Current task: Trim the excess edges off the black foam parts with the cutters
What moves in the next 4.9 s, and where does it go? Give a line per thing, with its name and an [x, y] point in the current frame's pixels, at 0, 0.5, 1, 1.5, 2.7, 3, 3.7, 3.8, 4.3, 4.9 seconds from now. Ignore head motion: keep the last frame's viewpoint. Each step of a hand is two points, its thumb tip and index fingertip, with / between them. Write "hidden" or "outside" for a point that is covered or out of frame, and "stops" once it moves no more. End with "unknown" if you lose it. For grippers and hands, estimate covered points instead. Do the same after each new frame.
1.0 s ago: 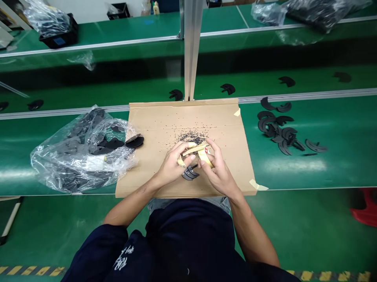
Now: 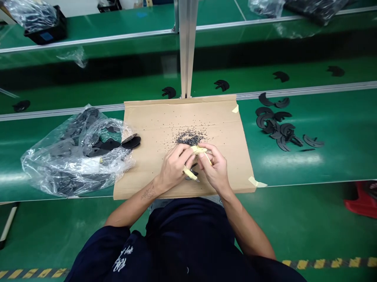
cutters with yellow handles: [189, 172] [186, 173] [188, 182] [184, 169] [188, 193] [189, 194] [189, 177] [187, 172] [181, 189] [183, 176]
roll of yellow masking tape: [201, 152] [202, 157] [201, 153] [204, 158] [208, 157] [207, 155] [210, 148] [213, 157] [207, 176] [208, 164]
left hand: [194, 154]/[196, 152] [196, 159]/[195, 153] [199, 164]/[193, 163] [190, 151]/[190, 153] [201, 175]/[198, 172] [198, 170]/[203, 170] [193, 159]/[196, 157] [191, 156]/[195, 153] [199, 174]/[198, 171] [190, 158]/[190, 159]
right hand: [199, 151]/[197, 145] [197, 153]/[194, 148] [214, 144]/[199, 138] [231, 169]/[208, 168] [209, 149]/[193, 146] [207, 146]/[193, 143] [226, 154]/[204, 160] [234, 159]/[206, 175] [223, 158]/[192, 172] [241, 168]/[201, 184]

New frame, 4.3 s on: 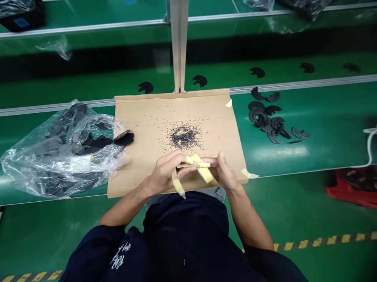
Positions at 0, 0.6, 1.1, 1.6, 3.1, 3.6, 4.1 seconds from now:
cutters with yellow handles: [177, 183] [180, 170] [186, 159] [199, 180] [230, 111] [174, 141] [167, 144]
roll of yellow masking tape: [202, 168] [203, 156] [200, 162] [206, 160] [365, 28] outside hidden
left hand: [195, 167]/[194, 164] [185, 152]/[185, 153] [192, 158]/[197, 150] [182, 199]/[198, 154] [246, 119]/[216, 126] [165, 149]/[154, 158] [137, 131]/[142, 122]
right hand: [218, 150]/[188, 166] [235, 159]/[196, 177] [194, 164]/[192, 151] [199, 157]/[195, 166] [283, 37]/[274, 60] outside [190, 42]/[193, 70]

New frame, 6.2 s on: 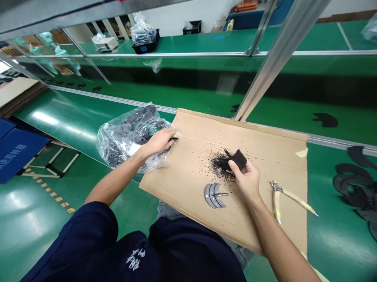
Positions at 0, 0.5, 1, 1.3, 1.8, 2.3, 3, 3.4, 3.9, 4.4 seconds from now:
black crescent part with stem: [237, 161] [241, 162] [239, 164] [238, 167] [232, 167] [231, 169] [230, 169] [229, 170] [223, 174] [221, 176]
dark round disc: hidden [200, 140] [229, 151] [229, 162] [220, 164] [220, 165] [219, 165] [219, 166] [215, 170] [214, 172]
left hand: [172, 141]/[172, 139] [196, 141]/[198, 139] [220, 156]/[226, 152] [223, 169]/[223, 160] [220, 165]/[220, 155] [220, 162]/[219, 155] [220, 165]/[221, 157] [221, 168]/[225, 162] [223, 175]/[228, 163] [224, 180]/[229, 167]
right hand: [228, 158]/[228, 151] [234, 159]/[233, 152] [234, 160]/[229, 157] [229, 162]/[227, 161] [224, 164]/[222, 164] [225, 164]/[221, 165] [224, 165]/[221, 166] [222, 167]/[223, 166] [222, 173]/[219, 172] [221, 174]/[220, 172]

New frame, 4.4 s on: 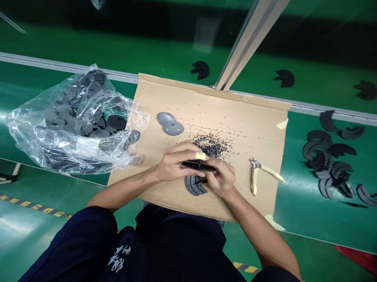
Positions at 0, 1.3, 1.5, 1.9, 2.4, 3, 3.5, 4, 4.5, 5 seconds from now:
cutters with yellow handles: [260, 170] [260, 170] [260, 170] [260, 170] [266, 164] [217, 157] [216, 159] [222, 157] [217, 173] [215, 162]
black crescent part with stem: [202, 166] [204, 171] [205, 169] [205, 162] [196, 155] [202, 151] [201, 152] [201, 149] [203, 159] [204, 158]
dark round disc: [193, 164] [198, 175] [199, 173] [200, 160] [191, 155] [196, 149] [196, 150] [195, 147] [200, 157] [199, 156]
left hand: [205, 174]/[211, 158] [203, 170]/[203, 166] [202, 166]/[205, 163] [203, 160]/[203, 150] [203, 156]/[207, 147] [199, 156]/[205, 146] [198, 156]/[205, 146] [199, 153]/[202, 143] [194, 153]/[206, 152] [200, 157]/[207, 150]
right hand: [202, 164]/[200, 163] [204, 171]/[201, 161] [202, 168]/[202, 163] [214, 169]/[224, 153] [265, 171]/[262, 160] [215, 162]/[212, 144] [212, 163]/[215, 144] [214, 160]/[216, 147] [212, 168]/[211, 155] [218, 156]/[215, 147]

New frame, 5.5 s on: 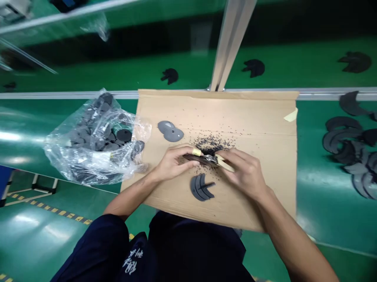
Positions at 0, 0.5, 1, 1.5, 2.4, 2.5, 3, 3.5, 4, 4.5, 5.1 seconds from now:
cutters with yellow handles: [220, 161] [234, 152] [238, 148] [220, 157] [231, 150] [230, 151] [228, 157] [226, 165] [229, 176] [228, 175] [227, 179]
black crescent part with stem: [199, 159] [130, 61] [116, 83] stops
black crescent part with stem: [170, 76] [170, 76] [169, 73] [205, 150] [224, 160] [221, 159] [212, 159] [207, 161] [204, 168] [203, 168] [201, 168]
dark round disc: [193, 157] [128, 60] [115, 83] stops
dark round disc: [174, 135] [174, 135] [174, 135] [184, 140] [210, 155] [207, 155] [199, 157] [198, 161] [195, 165] [195, 167] [192, 167]
left hand: [199, 165]/[201, 157] [132, 76]/[139, 68] [157, 78]/[159, 76] [192, 142]/[196, 142] [198, 160]/[208, 157] [200, 165]/[207, 158] [202, 160]/[205, 145] [204, 163]/[207, 149] [203, 172]/[209, 158] [202, 171]/[208, 160] [204, 175]/[209, 159]
right hand: [220, 161]/[214, 155] [231, 148]/[229, 139] [234, 144]/[234, 135] [217, 157]/[212, 148] [218, 153]/[218, 149] [215, 155]/[216, 150] [209, 159]/[211, 156] [209, 162]/[211, 159] [212, 169]/[211, 167] [210, 169]/[210, 168] [209, 172]/[208, 169]

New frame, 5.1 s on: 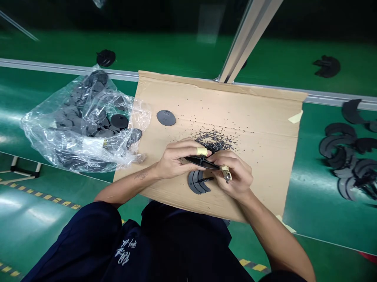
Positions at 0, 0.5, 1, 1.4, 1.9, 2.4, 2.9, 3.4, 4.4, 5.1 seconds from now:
cutters with yellow handles: [226, 173] [223, 172] [224, 171] [228, 169] [223, 167] [224, 169] [233, 160] [223, 159] [234, 164] [249, 159]
black crescent part with stem: [204, 162] [204, 165] [204, 164] [203, 169] [206, 175] [204, 173] [204, 152] [203, 157] [207, 156] [208, 157]
dark round disc: [194, 160] [195, 163] [194, 162] [192, 172] [199, 180] [197, 178] [195, 150] [195, 155] [202, 153] [202, 156]
left hand: [207, 169]/[214, 153] [205, 168]/[211, 157] [204, 174]/[214, 157] [187, 169]/[206, 165] [204, 178]/[207, 175] [205, 175]/[204, 170] [205, 159]/[205, 147] [205, 161]/[210, 149] [204, 159]/[197, 149] [194, 151]/[213, 148]
right hand: [212, 166]/[211, 163] [210, 166]/[209, 164] [209, 165]/[209, 164] [208, 170]/[212, 167] [208, 175]/[209, 165] [207, 174]/[209, 163] [218, 155]/[218, 150] [217, 155]/[214, 150] [213, 169]/[216, 158] [234, 155]/[233, 150]

